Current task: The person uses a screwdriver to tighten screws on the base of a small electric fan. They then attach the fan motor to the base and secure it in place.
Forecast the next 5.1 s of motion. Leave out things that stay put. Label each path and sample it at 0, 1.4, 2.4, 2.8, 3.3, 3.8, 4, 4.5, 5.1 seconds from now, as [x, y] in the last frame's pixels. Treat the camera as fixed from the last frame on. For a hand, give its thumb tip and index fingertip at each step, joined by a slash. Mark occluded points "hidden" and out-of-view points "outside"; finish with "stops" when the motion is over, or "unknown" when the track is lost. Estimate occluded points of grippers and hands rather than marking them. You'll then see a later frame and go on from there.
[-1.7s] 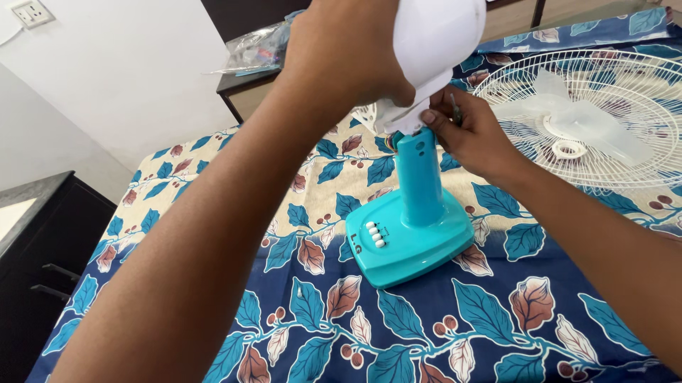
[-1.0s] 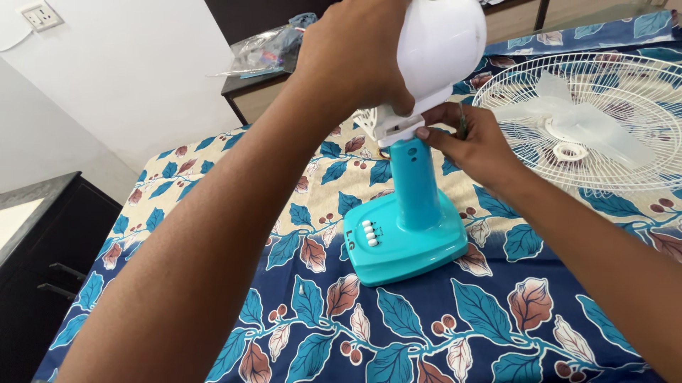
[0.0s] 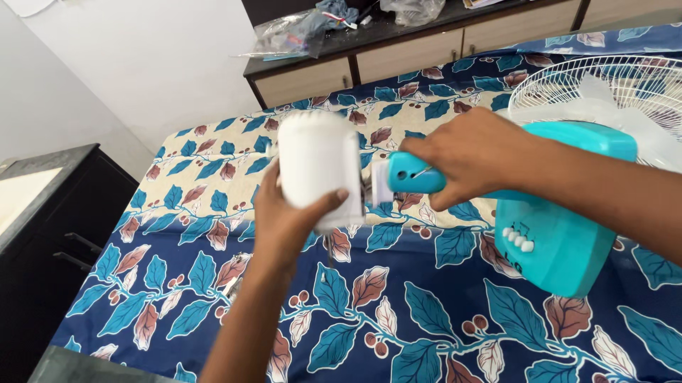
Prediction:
turquoise fan base: [533, 197] [478, 172] [472, 167] [466, 166] stops
white fan motor housing: [322, 170] [304, 246] [306, 251] stops
left hand: [345, 198]/[295, 158] [319, 253]/[286, 250] [318, 259]/[285, 262] [311, 260]/[283, 263] [316, 262]/[283, 261] [315, 261]/[283, 263] stops
right hand: [439, 202]/[411, 157] [404, 224]/[361, 197] [400, 234]/[358, 208] [398, 235]/[357, 209] [402, 230]/[349, 209] [397, 234]/[350, 208] [395, 233]/[349, 210] [399, 232]/[353, 210] [397, 232]/[354, 208]

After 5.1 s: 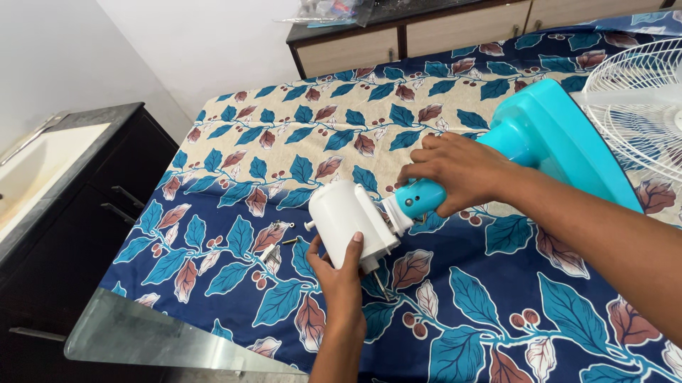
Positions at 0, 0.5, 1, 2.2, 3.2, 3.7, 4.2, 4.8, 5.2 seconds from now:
dark metal bolt: [289, 242] [289, 242] [289, 242] hidden [404, 207] stops
left hand: [357, 236]/[321, 236] [356, 235]/[319, 237] [353, 231]/[323, 232] [293, 218]/[285, 210] [406, 207]/[400, 196] [409, 214]/[402, 194] [421, 237]/[392, 198] [424, 234]/[396, 199] [425, 242]/[396, 198]

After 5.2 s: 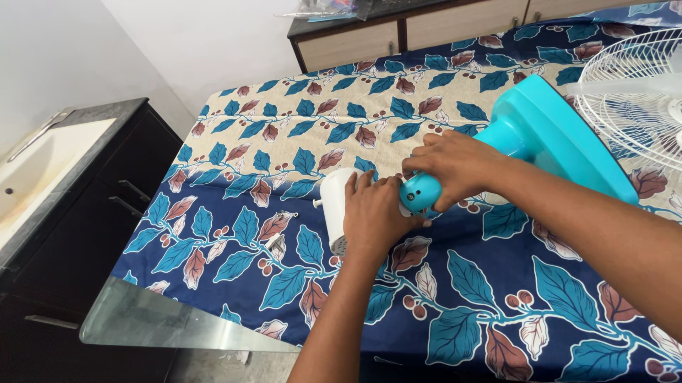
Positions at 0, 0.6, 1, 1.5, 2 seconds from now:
turquoise fan base: [524, 137] [525, 144] [525, 147] [526, 148] [524, 153]
small screwdriver: hidden hidden hidden [433, 172] [419, 178]
left hand: [427, 228]/[397, 185] [421, 218]/[396, 177] [423, 209]/[398, 177] [421, 210]/[399, 177] [417, 207]/[395, 176]
right hand: [444, 210]/[407, 175] [434, 207]/[411, 172] [425, 211]/[410, 168] [451, 183]/[434, 156] [433, 192]/[422, 183]

